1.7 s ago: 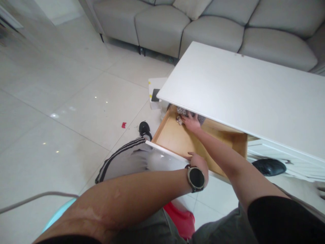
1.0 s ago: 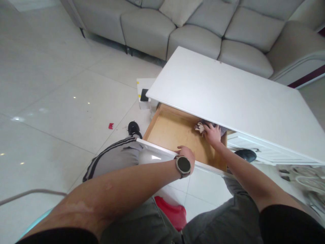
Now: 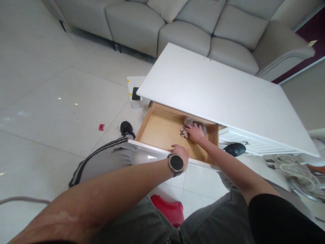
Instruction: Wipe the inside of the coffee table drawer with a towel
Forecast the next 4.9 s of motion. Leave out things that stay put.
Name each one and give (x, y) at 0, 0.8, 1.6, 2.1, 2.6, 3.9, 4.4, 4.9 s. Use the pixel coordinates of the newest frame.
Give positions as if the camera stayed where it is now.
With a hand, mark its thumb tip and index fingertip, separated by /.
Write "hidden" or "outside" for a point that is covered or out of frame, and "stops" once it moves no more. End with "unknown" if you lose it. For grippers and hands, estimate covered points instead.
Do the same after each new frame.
grey patterned towel: (193, 127) (181, 123) (202, 125) (207, 135) (208, 136) (209, 143) (212, 153) (205, 131)
right hand: (191, 133)/(186, 130) (179, 131)/(173, 130) (202, 129)/(198, 127) (205, 143)/(203, 142) (204, 144)/(204, 142) (217, 144)/(209, 140) (219, 160)/(209, 156) (207, 135)/(201, 128)

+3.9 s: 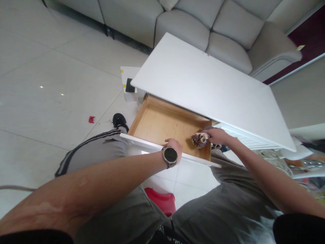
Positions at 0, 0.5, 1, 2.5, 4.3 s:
grey patterned towel: (202, 138) (204, 148) (199, 126) (157, 120) (151, 128)
left hand: (174, 153)/(176, 151) (174, 151)/(174, 153) (174, 151)/(172, 154) (166, 156)/(168, 154) unknown
right hand: (210, 139)/(203, 135) (211, 154)/(202, 150) (201, 130)/(195, 123) (151, 126)/(150, 116) (144, 138)/(143, 124)

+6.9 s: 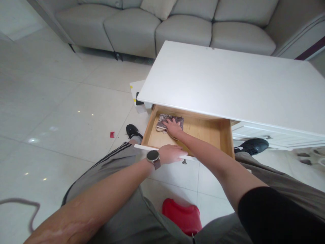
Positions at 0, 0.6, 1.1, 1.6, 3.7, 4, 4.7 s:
grey patterned towel: (170, 123) (217, 136) (215, 139) (211, 136) (161, 139) (145, 127) (177, 129)
white-fronted wooden drawer: (188, 136) (184, 127) (187, 125) (184, 126) (187, 126) stops
left hand: (182, 160)/(184, 158) (183, 139)/(181, 135) (204, 136)/(208, 130) (211, 148)/(218, 129) (165, 134)/(165, 133) (150, 130)/(141, 124) (180, 136)/(187, 123)
right hand: (167, 130)/(162, 123) (218, 141)/(209, 129) (205, 147)/(198, 133) (233, 145)/(226, 137) (222, 138)/(215, 137) stops

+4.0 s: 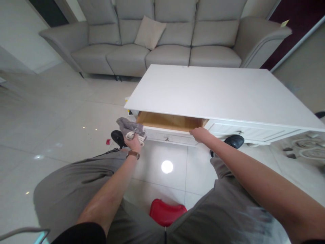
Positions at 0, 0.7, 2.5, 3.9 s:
grey patterned towel: (132, 130) (158, 130) hidden (186, 134)
left hand: (136, 133)/(129, 128) (162, 136)/(167, 125) unknown
right hand: (197, 135)/(192, 135) (197, 135)/(193, 135) (195, 136)/(192, 134) (186, 139)/(180, 127)

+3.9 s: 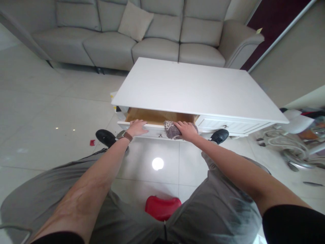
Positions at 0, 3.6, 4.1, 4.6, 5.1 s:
grey patterned towel: (179, 129) hidden (189, 100) stops
left hand: (149, 131)/(148, 125) (148, 128)/(148, 121) (140, 125)/(145, 107) (141, 122)/(148, 103) (142, 115)/(149, 102)

